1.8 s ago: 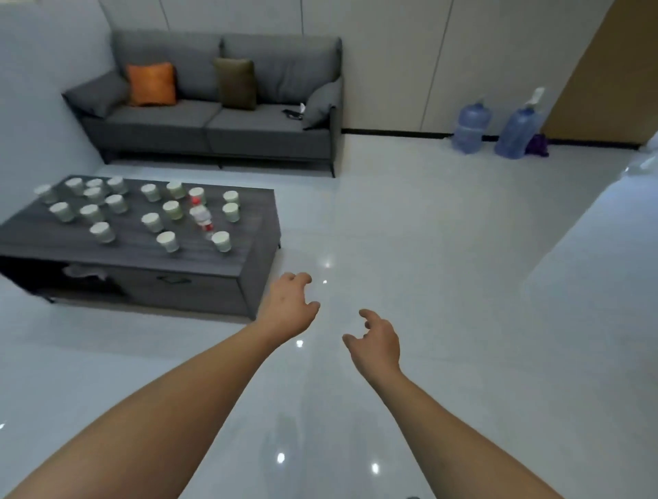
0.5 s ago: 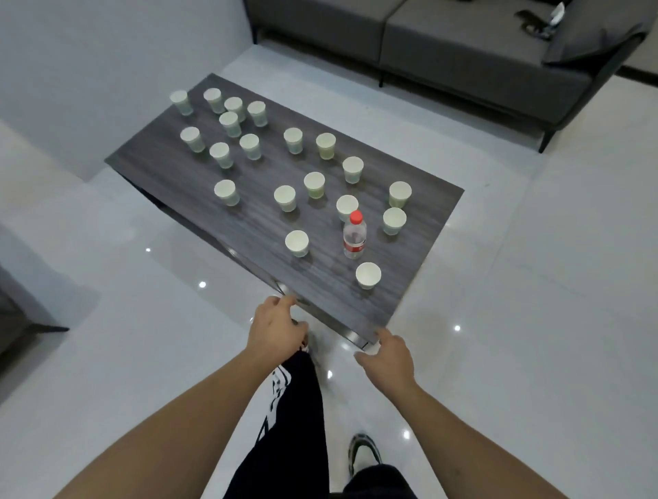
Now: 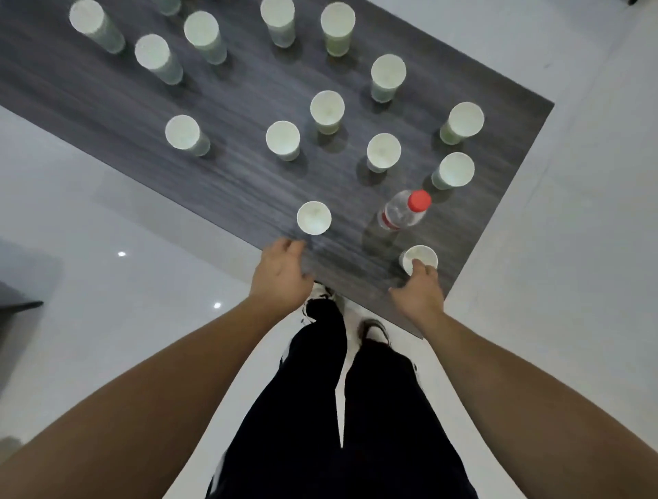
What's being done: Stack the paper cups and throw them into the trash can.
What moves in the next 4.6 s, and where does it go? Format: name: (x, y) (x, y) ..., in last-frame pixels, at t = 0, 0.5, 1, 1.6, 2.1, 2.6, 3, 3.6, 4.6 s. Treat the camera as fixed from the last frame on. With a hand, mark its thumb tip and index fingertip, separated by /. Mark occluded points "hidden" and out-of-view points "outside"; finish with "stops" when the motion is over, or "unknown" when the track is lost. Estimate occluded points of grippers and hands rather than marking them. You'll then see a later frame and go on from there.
paper cup: (418, 260) (377, 261) (296, 136) (282, 148) (328, 120) (299, 36) (288, 44) (254, 61) outside
paper cup: (314, 218) (311, 222) (198, 139) (180, 133) (192, 58) (197, 32) (176, 11) (155, 71) (78, 19)
green paper cup: (327, 111) (327, 111) (327, 111) (327, 111) (310, 68) (290, 22) hidden hidden hidden
left hand: (307, 271)/(301, 247) (321, 249)/(316, 231) (217, 152)/(220, 160) (187, 154)/(188, 152) (200, 79)/(203, 78) (198, 61)/(201, 48) (179, 34)/(186, 39) (167, 90)/(162, 89) (83, 46)/(82, 36)
right hand: (391, 289)/(412, 263) (355, 282)/(361, 270) (283, 156)/(279, 143) (265, 157)/(268, 159) (300, 116)/(312, 122) (270, 41)/(279, 30) (271, 52)/(277, 55) (237, 72)/(241, 72) outside

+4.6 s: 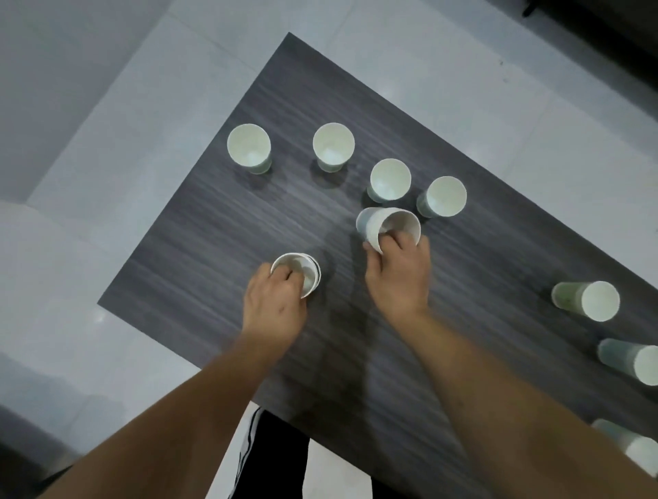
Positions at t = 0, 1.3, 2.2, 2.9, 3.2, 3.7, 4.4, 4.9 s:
paper cup: (396, 229) (476, 198) (567, 396) (651, 370) outside outside outside outside
paper cup: (295, 275) (303, 187) outside outside outside outside outside outside
paper cup: (629, 444) (629, 444) (629, 444) (629, 444) (628, 386) hidden hidden hidden
left hand: (292, 302)/(291, 289) (303, 218)/(300, 210) (611, 329)/(614, 323) (638, 323)/(634, 316) (599, 331)/(588, 317) outside outside outside
right hand: (374, 244)/(379, 248) (439, 197)/(450, 205) (544, 395)/(544, 391) (633, 374)/(628, 370) outside outside outside outside

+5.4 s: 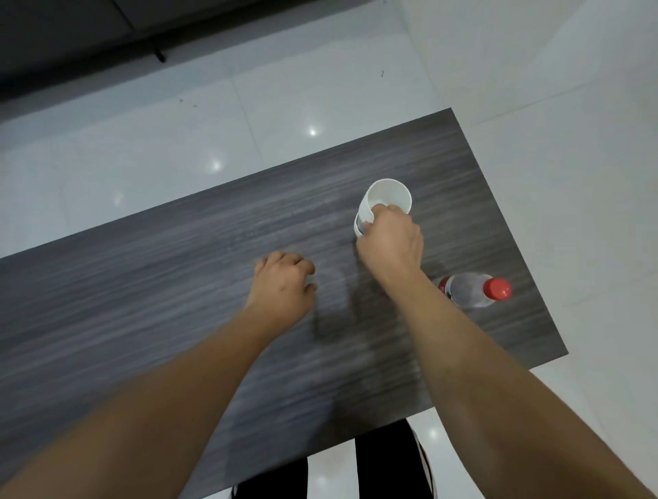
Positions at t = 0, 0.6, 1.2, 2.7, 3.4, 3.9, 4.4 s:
paper cup: (388, 201) (381, 316) (411, 234) hidden outside outside outside
plastic bottle with red cap: (472, 290) (472, 290) (492, 260) hidden outside outside outside
left hand: (314, 281)/(312, 266) (359, 359)/(357, 294) (413, 286)/(380, 229) unknown
right hand: (370, 229)/(375, 222) (377, 323)/(376, 318) (494, 258)/(513, 245) unknown

